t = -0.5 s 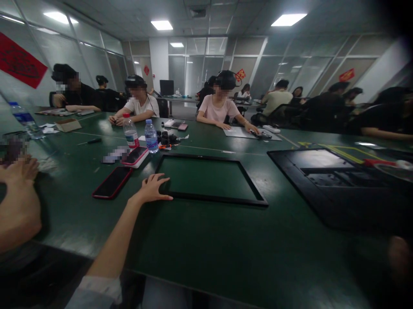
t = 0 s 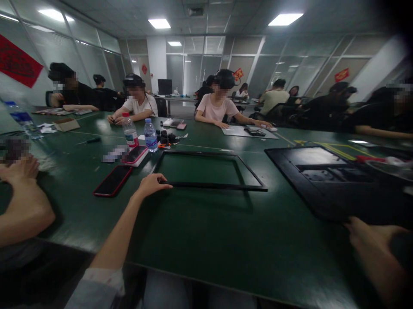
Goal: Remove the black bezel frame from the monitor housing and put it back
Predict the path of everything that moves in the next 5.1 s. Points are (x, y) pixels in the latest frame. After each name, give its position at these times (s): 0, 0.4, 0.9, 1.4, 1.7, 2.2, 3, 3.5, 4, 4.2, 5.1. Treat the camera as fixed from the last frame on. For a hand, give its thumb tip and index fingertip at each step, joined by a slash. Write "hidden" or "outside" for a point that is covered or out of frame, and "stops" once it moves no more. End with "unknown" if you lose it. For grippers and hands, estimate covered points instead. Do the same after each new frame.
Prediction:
black monitor bezel frame: (206, 169) (220, 150) (212, 151) (203, 159) (202, 160) (201, 164) stops
black monitor housing panel: (269, 170) (235, 167) (204, 163) stops
left hand: (171, 186)/(165, 183) (172, 179)/(166, 177) (171, 177)/(165, 174) (171, 181)/(165, 177) (171, 184)/(164, 180) (171, 185)/(165, 182) (153, 170)/(150, 167) (155, 168)/(151, 169) (153, 168)/(151, 169) (153, 168)/(151, 169) (168, 172)/(165, 163)

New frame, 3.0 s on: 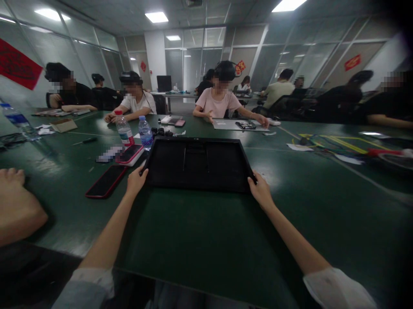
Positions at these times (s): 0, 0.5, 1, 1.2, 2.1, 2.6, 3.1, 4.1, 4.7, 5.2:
black monitor bezel frame: (197, 161) (198, 161) (198, 163) (197, 162) (198, 161) (196, 162) (196, 162) hidden (352, 175) (293, 169)
black monitor housing panel: (197, 163) (198, 163) (198, 164) (197, 163) (197, 162) (196, 163) (196, 164) hidden (347, 177) (347, 177)
left hand: (147, 170)/(145, 167) (148, 168)/(146, 168) (147, 167)/(145, 168) (147, 167)/(145, 168) (161, 171)/(158, 162) (146, 167)/(144, 165) (143, 167)/(141, 166) (144, 168)/(143, 166) stops
right hand: (248, 177)/(248, 169) (250, 177)/(251, 170) (251, 175)/(250, 170) (250, 176)/(252, 169) (234, 177)/(241, 163) (250, 179)/(250, 170) (242, 173)/(244, 164) unknown

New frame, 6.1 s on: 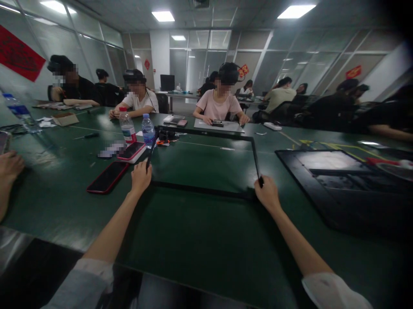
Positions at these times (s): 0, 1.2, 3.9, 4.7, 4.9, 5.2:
black monitor bezel frame: (205, 160) (201, 172) (217, 137) (207, 150) (206, 160) (202, 159)
black monitor housing panel: (345, 183) (345, 183) hidden (201, 165) stops
left hand: (150, 167)/(150, 163) (153, 171)/(153, 168) (169, 171)/(163, 171) (167, 176)/(160, 173) (170, 180)/(162, 175) (168, 182)/(160, 177)

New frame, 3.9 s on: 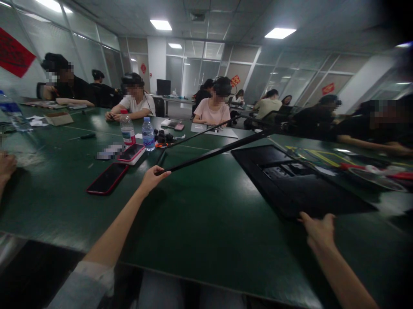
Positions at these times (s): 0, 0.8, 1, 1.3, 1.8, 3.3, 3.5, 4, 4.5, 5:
black monitor bezel frame: (216, 141) (206, 153) (205, 162) (201, 161) stops
left hand: (170, 172)/(164, 172) (169, 177)/(161, 174) (170, 181)/(163, 176) (169, 183)/(161, 178) (167, 178)/(162, 173) (150, 169)/(147, 166) (151, 169)/(147, 166) (152, 168)/(147, 167) (169, 172)/(163, 161) (174, 177)/(169, 164)

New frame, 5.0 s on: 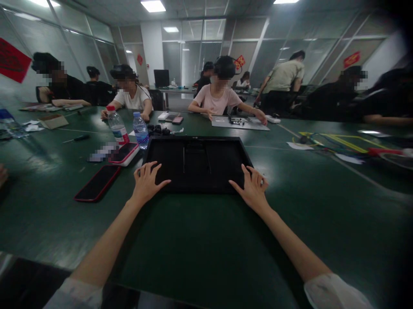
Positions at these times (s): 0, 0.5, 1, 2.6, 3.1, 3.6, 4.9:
black monitor bezel frame: (196, 162) (197, 162) (200, 170) hidden hidden (287, 141) (196, 172)
black monitor housing panel: (196, 164) (197, 164) (200, 171) hidden (350, 180) stops
left hand: (168, 178)/(161, 164) (142, 166)/(140, 166) (141, 167)/(139, 171) (142, 169)/(144, 169) (142, 169)/(143, 170) (142, 168)/(143, 169) (143, 175)/(143, 172)
right hand: (232, 180)/(242, 164) (248, 174)/(256, 168) (252, 179)/(252, 171) unknown

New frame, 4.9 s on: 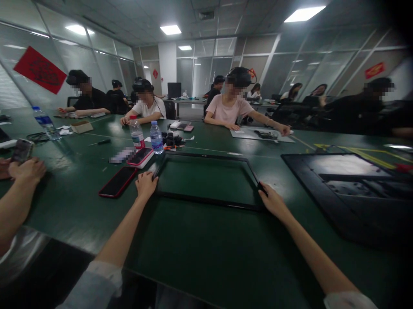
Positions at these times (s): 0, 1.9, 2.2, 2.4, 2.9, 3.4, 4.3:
black monitor bezel frame: (206, 178) (211, 143) (214, 135) (218, 131) (211, 160) (207, 171) (207, 172)
black monitor housing panel: (348, 189) hidden (258, 173) (220, 174) (206, 171) stops
left hand: (157, 177)/(157, 175) (170, 175)/(164, 176) (168, 173)/(163, 174) (168, 173)/(162, 173) (172, 181)/(165, 178) (171, 187)/(164, 181) (157, 172)/(153, 170)

